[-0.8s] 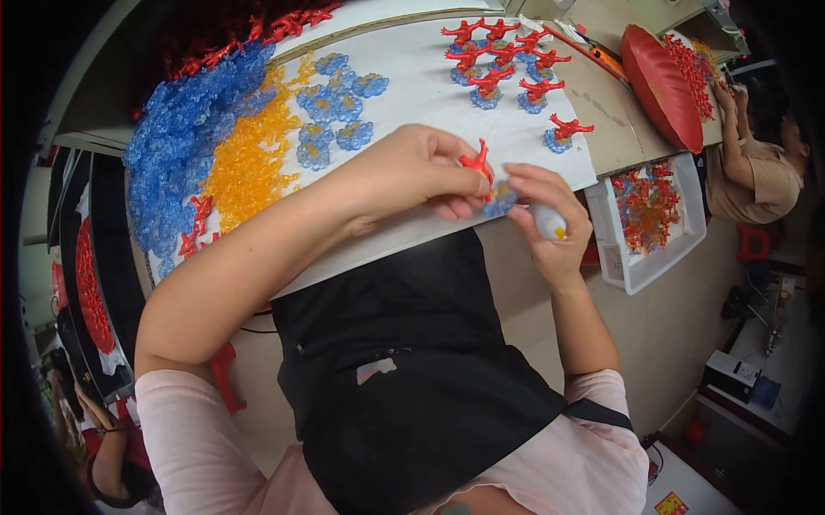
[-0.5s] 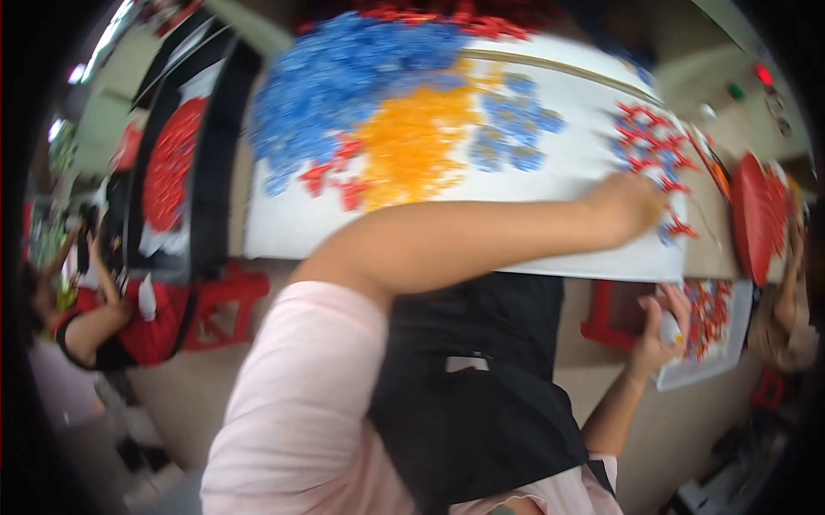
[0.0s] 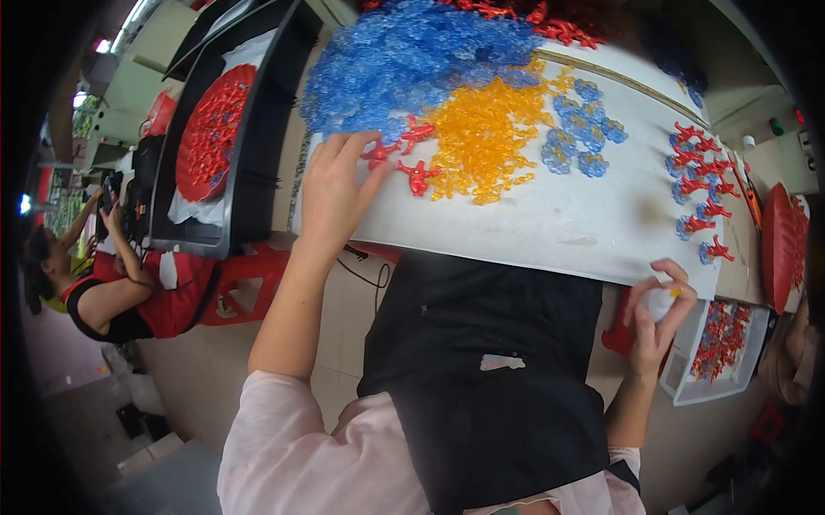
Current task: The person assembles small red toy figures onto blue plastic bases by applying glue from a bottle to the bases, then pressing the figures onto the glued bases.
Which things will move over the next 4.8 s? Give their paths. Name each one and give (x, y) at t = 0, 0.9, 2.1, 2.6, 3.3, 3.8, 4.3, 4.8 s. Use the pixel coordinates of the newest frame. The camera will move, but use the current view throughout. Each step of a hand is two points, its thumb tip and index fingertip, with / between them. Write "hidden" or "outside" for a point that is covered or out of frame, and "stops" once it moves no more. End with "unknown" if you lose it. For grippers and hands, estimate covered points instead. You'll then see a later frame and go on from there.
white glue bottle with yellow nozzle: (659, 303) (667, 290) (634, 303) (637, 282) (635, 226) (630, 323) (647, 335) (640, 341)
red toy figure: (380, 153) (539, 210) (546, 226) (537, 208) (494, 193) (555, 235) (583, 275) (584, 281)
blue plastic base: (614, 130) (614, 130) (614, 130) (614, 130) (621, 204) (618, 297) (609, 309) (602, 314)
left hand: (377, 166)/(374, 142) (535, 216)/(550, 197) (543, 232)/(553, 216) (531, 213)/(546, 202) (486, 193)/(499, 179) (551, 236)/(563, 228) (584, 284)/(590, 275) (583, 291)/(591, 277)
right hand: (642, 305)/(668, 280) (652, 307)/(689, 280) (597, 313)/(655, 294) (600, 291)/(648, 274) (625, 228)/(629, 210) (617, 299)/(622, 280) (609, 316)/(618, 300) (601, 317)/(616, 301)

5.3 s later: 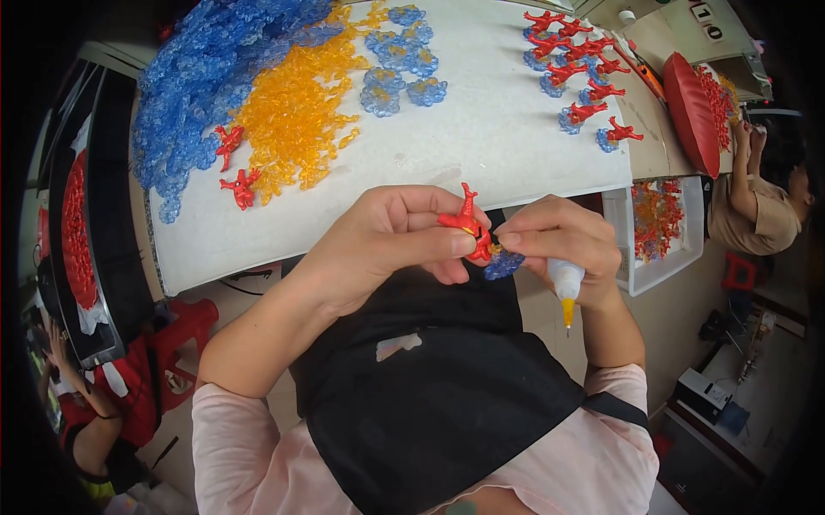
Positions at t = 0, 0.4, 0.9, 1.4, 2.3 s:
white glue bottle with yellow nozzle: (566, 278) (562, 286) (554, 274) (564, 267) (607, 217)
red toy figure: (469, 227) (475, 229) (484, 217) (490, 203) (479, 9)
blue plastic base: (501, 263) (500, 273) (507, 257) (515, 246) (487, 24)
left hand: (469, 240)/(481, 224) (478, 237)/(486, 228) (488, 226)/(492, 218) (498, 229)/(503, 204) (474, 19)/(480, 3)
right hand: (509, 266)/(507, 240) (513, 269)/(507, 253) (519, 257)/(512, 240) (528, 244)/(522, 224) (575, 183)/(592, 156)

